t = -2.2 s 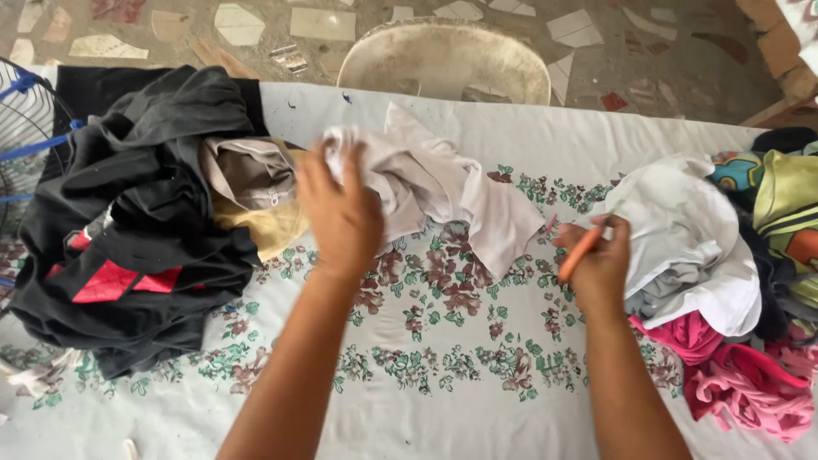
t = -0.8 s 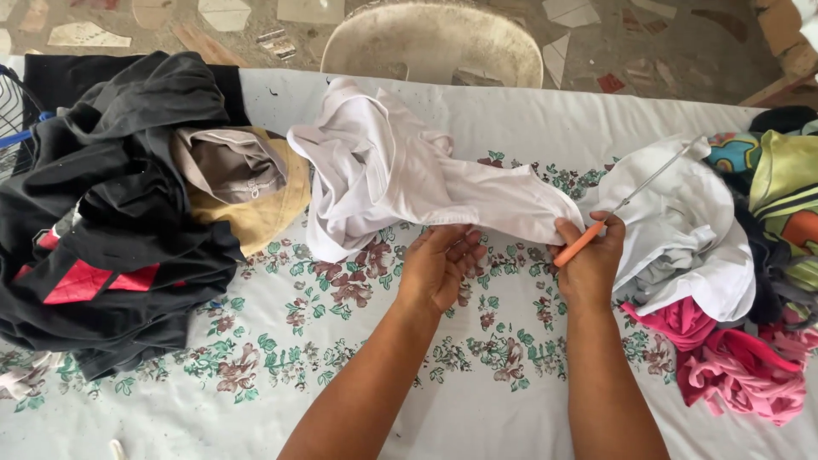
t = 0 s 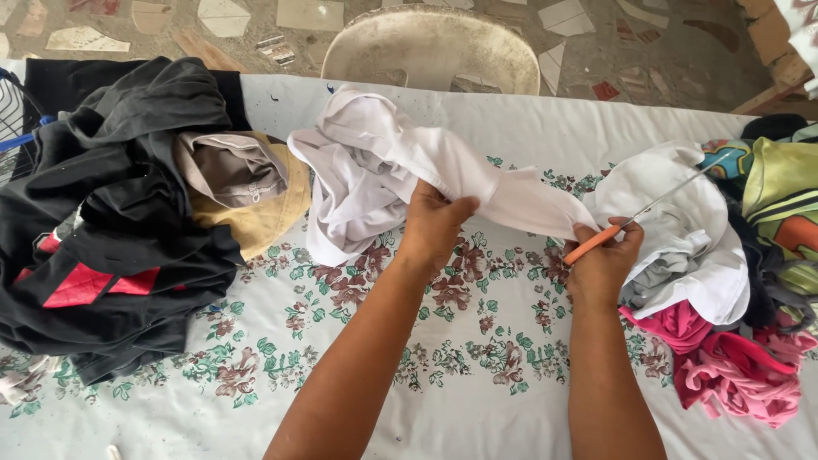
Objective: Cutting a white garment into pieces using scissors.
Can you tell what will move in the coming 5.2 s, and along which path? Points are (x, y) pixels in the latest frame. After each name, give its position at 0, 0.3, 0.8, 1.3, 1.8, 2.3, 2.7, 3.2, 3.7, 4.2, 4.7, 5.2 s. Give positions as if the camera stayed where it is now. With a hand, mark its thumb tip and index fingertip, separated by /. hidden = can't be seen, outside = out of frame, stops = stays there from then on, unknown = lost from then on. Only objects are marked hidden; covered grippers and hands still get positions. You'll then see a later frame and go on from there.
white garment with small rainbow print: (412, 169) (416, 175) (412, 173) (406, 173) (452, 201) (514, 198) (524, 182) (527, 186) (519, 184) (497, 181) (494, 179) (501, 178)
orange-handled scissors: (633, 218) (634, 217) (632, 215) (550, 221) (548, 164) (626, 248) (654, 233) (663, 235) (602, 227) (495, 234) stops
left hand: (474, 197)/(461, 165) (480, 223)/(454, 202) (484, 197)/(480, 185) (438, 197)/(433, 170) (513, 291)/(551, 269) (412, 176)/(474, 157) (471, 178)/(492, 197) (464, 184)/(478, 183) (482, 198)/(481, 195) (433, 154)/(435, 154) (450, 147)/(449, 148) (475, 189)/(472, 189)
right hand: (577, 226)/(610, 221) (584, 226)/(616, 220) (582, 224)/(615, 219) (530, 238)/(544, 227) (555, 222)/(570, 216) (604, 227)/(621, 232) (577, 222)/(618, 223) (585, 217)/(630, 221) (574, 212)/(605, 208) (495, 260)/(473, 230) (520, 270)/(489, 262) (499, 260)/(475, 258)

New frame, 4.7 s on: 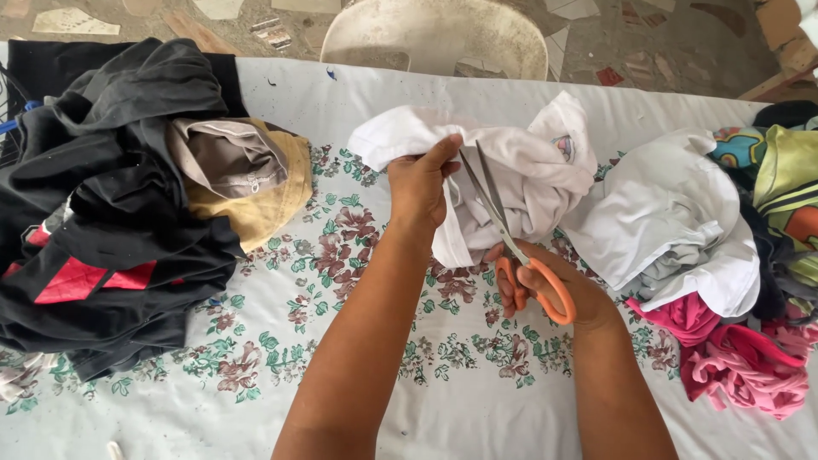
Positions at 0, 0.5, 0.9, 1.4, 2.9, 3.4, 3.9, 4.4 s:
orange-handled scissors: (505, 234) (501, 229) (500, 232) (493, 233) (501, 226) (520, 225) (512, 223) (567, 251)
left hand: (453, 139)/(452, 140) (479, 183)/(476, 183) (489, 187)/(482, 189) (484, 192)/(477, 192) (439, 193)/(439, 198) (442, 199)/(449, 201) (457, 201)/(461, 211) (411, 197)/(410, 176)
right hand: (526, 268)/(492, 258) (503, 256)/(478, 254) (496, 261)/(474, 250) (482, 254)/(471, 260) (507, 259)/(480, 247) (522, 251)/(495, 239) (517, 260)/(492, 242) (583, 313)/(569, 270)

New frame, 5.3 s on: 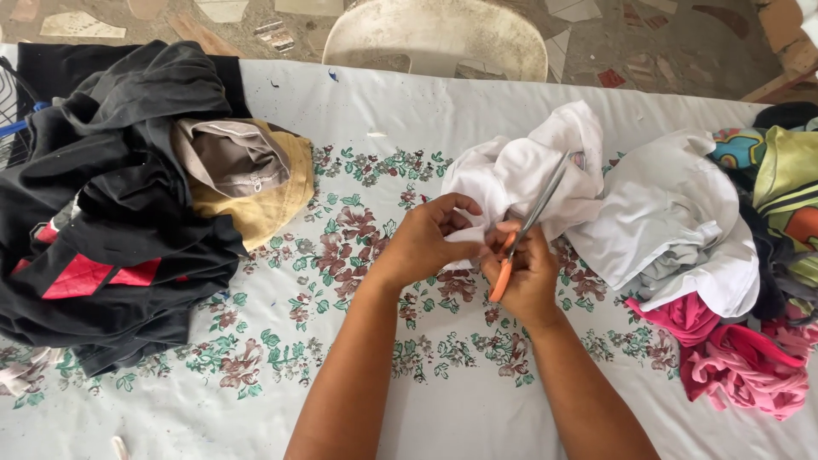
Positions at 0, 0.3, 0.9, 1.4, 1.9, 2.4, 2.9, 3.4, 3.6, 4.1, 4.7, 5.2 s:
white garment with small rainbow print: (524, 179) (516, 181) (522, 175) (503, 194) (496, 199) (506, 196) (505, 199) (511, 198) (509, 193) (508, 201) (510, 206) (505, 207)
orange-handled scissors: (525, 227) (532, 216) (573, 214) (510, 246) (564, 224) (557, 236) (556, 233) (550, 231) (532, 238) (542, 247) (562, 249) (565, 251)
left hand: (477, 243)/(473, 217) (438, 211)/(449, 193) (491, 233)/(489, 209) (454, 223)/(439, 184) (447, 200)/(436, 183) (473, 239)/(463, 208) (496, 240)/(485, 218) (496, 266)/(477, 208) (482, 238)/(460, 207) (484, 262)/(454, 222) (488, 249)/(489, 240) (494, 271)/(487, 230)
right hand: (482, 253)/(501, 230) (491, 255)/(504, 224) (514, 242)/(537, 217) (467, 273)/(478, 249) (510, 238)/(535, 223) (507, 246)/(531, 228) (503, 246)/(529, 229) (508, 246)/(537, 223) (505, 250)/(537, 222) (504, 259)/(527, 237) (516, 257)/(541, 237) (517, 258)/(544, 240)

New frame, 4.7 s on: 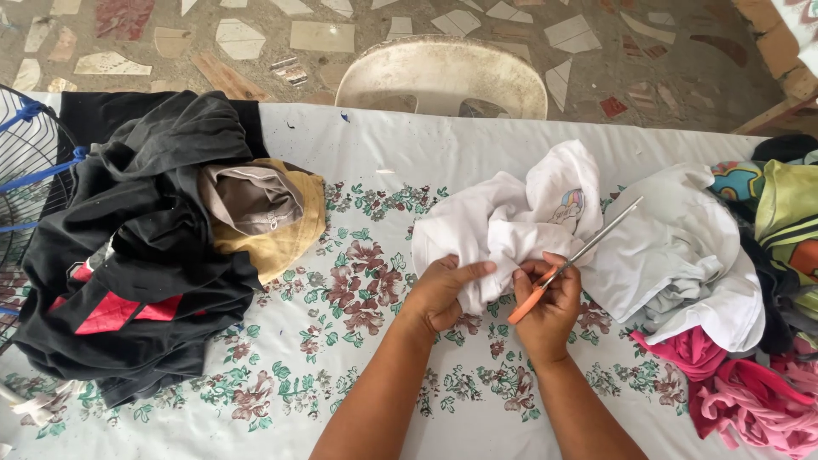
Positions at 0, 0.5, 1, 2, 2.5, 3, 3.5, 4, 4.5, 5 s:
white garment with small rainbow print: (511, 225) (506, 226) (500, 227) (492, 227) (429, 202) (433, 209) stops
orange-handled scissors: (564, 266) (566, 268) (550, 259) (491, 314) (465, 306) (465, 296) (468, 284) stops
left hand: (490, 267)/(492, 257) (495, 289)/(488, 248) (482, 272)/(465, 234) (461, 256)/(443, 235) (405, 242)/(380, 209) (433, 253)/(408, 210) (445, 259)/(433, 240) (443, 261)/(431, 264) (448, 260)/(427, 228) (445, 256)/(431, 229)
right hand: (518, 274)/(542, 254) (519, 275)/(545, 257) (507, 278)/(529, 256) (485, 317)/(484, 287) (469, 347)/(444, 315) (461, 339)/(449, 300) (463, 330)/(452, 295) stops

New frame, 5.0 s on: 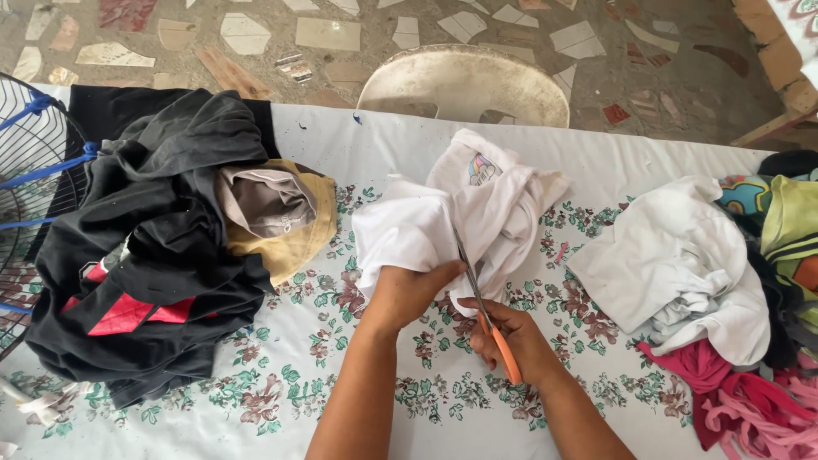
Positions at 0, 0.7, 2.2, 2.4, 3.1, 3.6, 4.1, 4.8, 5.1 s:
orange-handled scissors: (477, 294) (478, 303) (482, 297) (481, 297) (486, 295) (485, 291) stops
left hand: (461, 269)/(447, 241) (440, 243)/(424, 209) (453, 272)/(434, 235) (439, 240)/(427, 217) (464, 258)/(446, 224) (461, 259)/(449, 229) (473, 269)/(461, 242) (477, 277)/(463, 243) (455, 249)/(445, 230)
right hand: (472, 343)/(461, 303) (471, 342)/(459, 306) (476, 339)/(466, 306) (479, 339)/(466, 307) (482, 339)/(469, 305) (481, 336)/(469, 302) (484, 329)/(474, 293) (489, 327)/(477, 296) (485, 334)/(474, 300)

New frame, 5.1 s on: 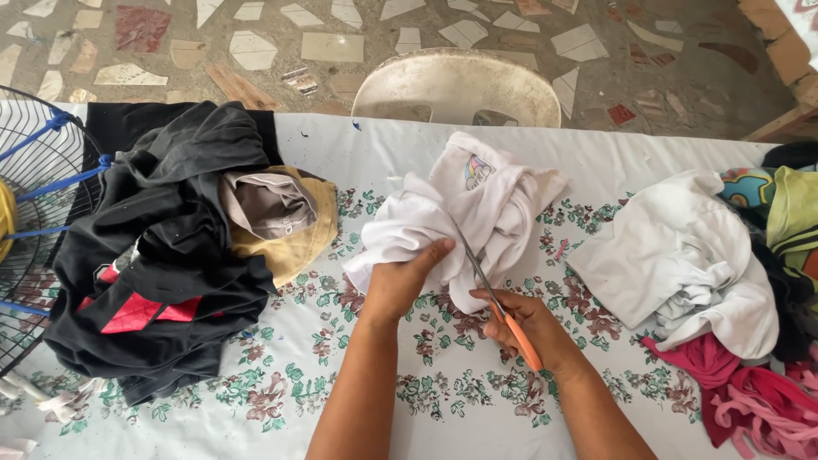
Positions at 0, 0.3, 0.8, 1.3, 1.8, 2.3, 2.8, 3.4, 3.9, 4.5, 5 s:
left hand: (449, 246)/(440, 228) (463, 259)/(453, 236) (468, 262)/(455, 240) (455, 267)/(442, 243) (459, 283)/(447, 249) (437, 241)/(427, 215) (426, 234)/(413, 212) (433, 233)/(432, 218) (438, 241)/(427, 219) (442, 244)/(429, 224) (452, 250)/(443, 228)

